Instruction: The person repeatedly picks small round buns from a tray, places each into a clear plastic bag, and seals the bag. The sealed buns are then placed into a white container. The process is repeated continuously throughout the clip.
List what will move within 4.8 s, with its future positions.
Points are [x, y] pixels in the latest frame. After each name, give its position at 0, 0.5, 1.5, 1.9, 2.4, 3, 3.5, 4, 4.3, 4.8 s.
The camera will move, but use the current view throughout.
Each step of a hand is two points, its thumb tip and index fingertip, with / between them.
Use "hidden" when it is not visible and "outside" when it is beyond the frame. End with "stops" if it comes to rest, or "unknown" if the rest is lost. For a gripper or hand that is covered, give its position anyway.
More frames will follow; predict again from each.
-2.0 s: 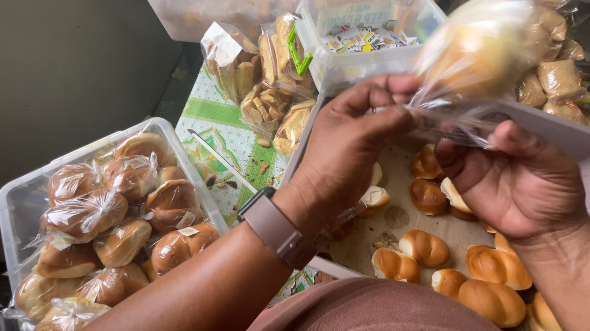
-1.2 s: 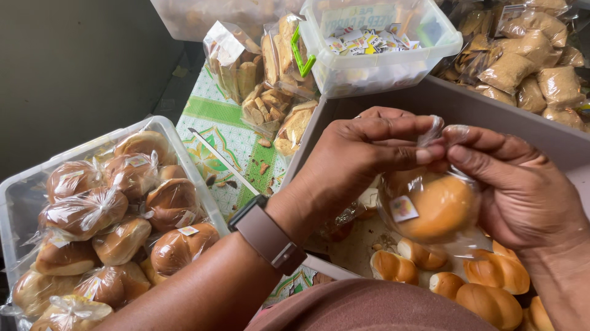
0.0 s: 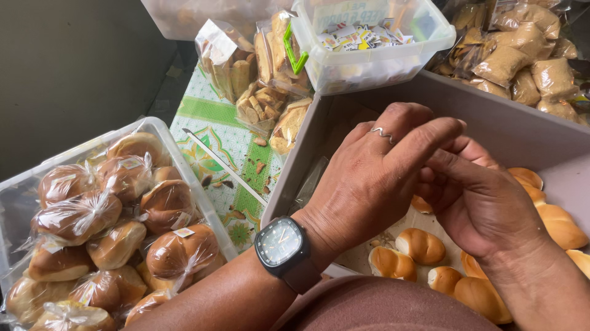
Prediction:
left hand: [422, 163]/[452, 124] [406, 184]/[419, 176] [372, 201]/[363, 202] [367, 194]/[367, 196] [371, 164]/[384, 176] [385, 177]/[379, 163] [385, 187]/[386, 141] [394, 176]/[384, 179] [393, 185]/[387, 181] [382, 209]/[379, 198]
right hand: [441, 151]/[433, 144] [414, 189]/[410, 190] [419, 202]/[418, 204] [427, 198]/[423, 220] [449, 171]/[430, 184] [421, 193]/[408, 181] [406, 183]/[397, 174] [410, 179]/[402, 169] [413, 167]/[406, 164] [396, 198]/[384, 201]

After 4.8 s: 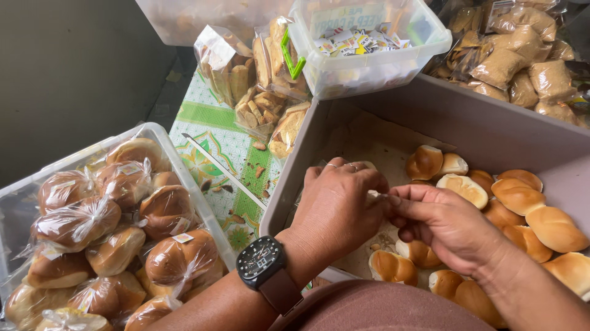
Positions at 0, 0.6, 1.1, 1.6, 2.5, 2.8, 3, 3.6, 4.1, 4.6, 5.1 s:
bun in clear plastic bag: hidden hidden [362, 209] outside [28, 203] stops
clear plastic bag: hidden hidden hidden hidden hidden hidden hidden [405, 161] [414, 157] [376, 188] [385, 197]
left hand: [382, 209]/[379, 198] [376, 207]/[382, 209] [360, 242]/[370, 187] outside [346, 168]/[348, 154] [355, 209]/[352, 201] [355, 208]/[350, 202] [388, 102]/[420, 111] [370, 136]/[365, 124] [391, 188]/[383, 147] [367, 202]/[371, 180]
right hand: [397, 198]/[384, 200] [407, 200]/[398, 192] [411, 191]/[397, 177] [389, 194]/[374, 190] [421, 182]/[413, 178] [421, 199]/[413, 196] [421, 199]/[413, 197] [446, 140]/[421, 139] [471, 138]/[466, 139] [402, 171]/[400, 169] [401, 224]/[375, 209]

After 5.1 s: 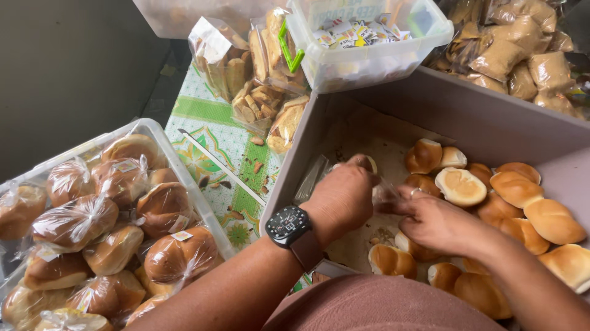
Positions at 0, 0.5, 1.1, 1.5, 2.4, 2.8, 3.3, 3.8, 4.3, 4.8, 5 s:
golden bun: [418, 247] [422, 242] [435, 165] [394, 150] [357, 168] [363, 174] [377, 155] [359, 173] hidden hidden hidden
clear plastic bag: [385, 195] [369, 177] [376, 173] [372, 170] [364, 163] [366, 172] [383, 156] [370, 161] [354, 180] [359, 187] [368, 189]
left hand: [367, 201]/[371, 179] [342, 188]/[358, 162] [352, 181]/[362, 159] [394, 198]/[381, 162] [408, 191]/[418, 140] [422, 218]/[450, 163] [444, 243]/[484, 201] [340, 162]/[362, 127] [339, 184]/[353, 149] [349, 192]/[361, 155] [360, 194]/[366, 161]
right hand: [401, 222]/[375, 206] [425, 251]/[422, 220] [456, 163]/[450, 141] [401, 170]/[428, 129] [405, 167]/[407, 150] [401, 160]/[394, 153] [419, 153]/[404, 150] [424, 109]/[408, 101] [378, 42]/[366, 38] [396, 20]/[390, 16] [399, 13]/[400, 12]

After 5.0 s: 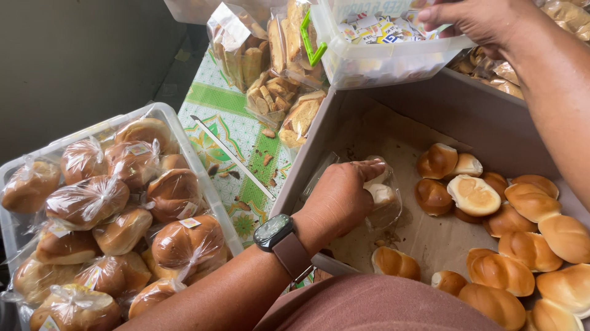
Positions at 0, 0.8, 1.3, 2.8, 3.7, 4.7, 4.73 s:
golden bun: hidden hidden hidden [384, 239] [470, 180] [392, 233] [391, 236]
clear plastic bag: [383, 193] [384, 190] [405, 164] [385, 225] [472, 177] [395, 226] [394, 231]
small paper label: [419, 16] [415, 91] [411, 146] hidden hidden hidden hidden
left hand: [374, 198]/[382, 165] [364, 184]/[388, 151] [383, 154]/[404, 117] [368, 210]/[353, 206] [429, 73]/[427, 84] [425, 202]/[442, 162] [429, 206]/[446, 166]
right hand: [425, 18]/[426, 16] [549, 27]/[555, 36] [426, 143]/[424, 136] [409, 208]/[424, 222] [589, 96]/[555, 118] [436, 197]/[424, 192] [435, 200]/[424, 194]

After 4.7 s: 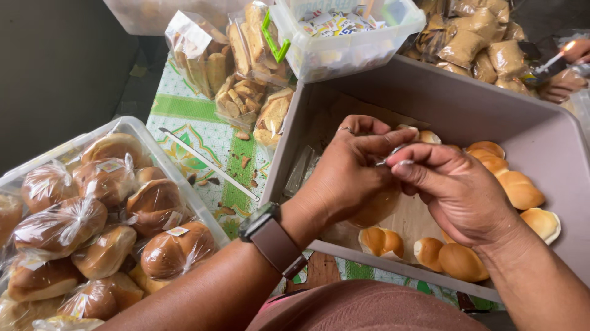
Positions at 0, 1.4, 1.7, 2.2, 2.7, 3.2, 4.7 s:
golden bun: [376, 206] [472, 241] [469, 235] [465, 225] [461, 229] [439, 226] hidden
clear plastic bag: [378, 200] [472, 234] [475, 190] [463, 222] [459, 225] [438, 222] hidden
left hand: [404, 171]/[413, 133] [479, 215]/[474, 205] [479, 202]/[463, 199] [430, 206]/[425, 209] [451, 191]/[448, 183] [425, 173]/[415, 151] [443, 206]/[432, 199]
right hand: [409, 167]/[398, 163] [473, 195]/[452, 203] [466, 190]/[449, 198] [496, 224]/[481, 226] [466, 184]/[452, 167] [445, 193]/[436, 187] [425, 199]/[409, 197]

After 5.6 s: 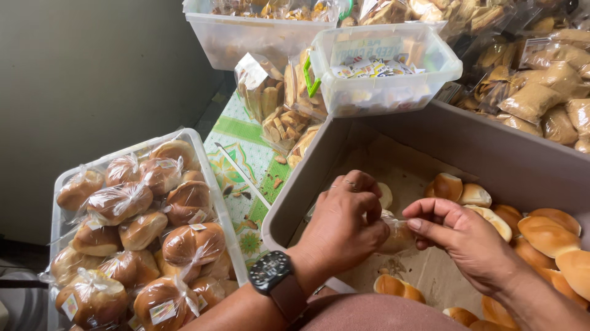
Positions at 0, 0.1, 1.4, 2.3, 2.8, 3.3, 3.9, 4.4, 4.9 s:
golden bun: [395, 236] [380, 216] [149, 230] stops
clear plastic bag: [395, 233] [381, 215] [151, 228] stops
stack of clear plastic bags: [329, 190] [329, 190] [329, 190] [341, 181] [411, 140] [389, 202] [373, 150] [354, 183] hidden
clear plastic bag: hidden hidden hidden hidden hidden [424, 175] [456, 159] [491, 178] [491, 172]
left hand: [381, 225]/[373, 222] [383, 226]/[370, 201] [228, 186]/[226, 175] [330, 180]/[334, 172] [412, 146]/[386, 109] [425, 146]/[413, 159] [361, 157]/[363, 157] [336, 196]/[337, 179] [371, 169]/[373, 161]
right hand: [417, 218]/[408, 214] [422, 218]/[409, 212] [385, 188]/[381, 185] [361, 194]/[361, 188] [445, 134]/[438, 144] [443, 160]/[432, 162] [506, 161]/[506, 161] [559, 171]/[557, 169] [513, 163]/[506, 163]

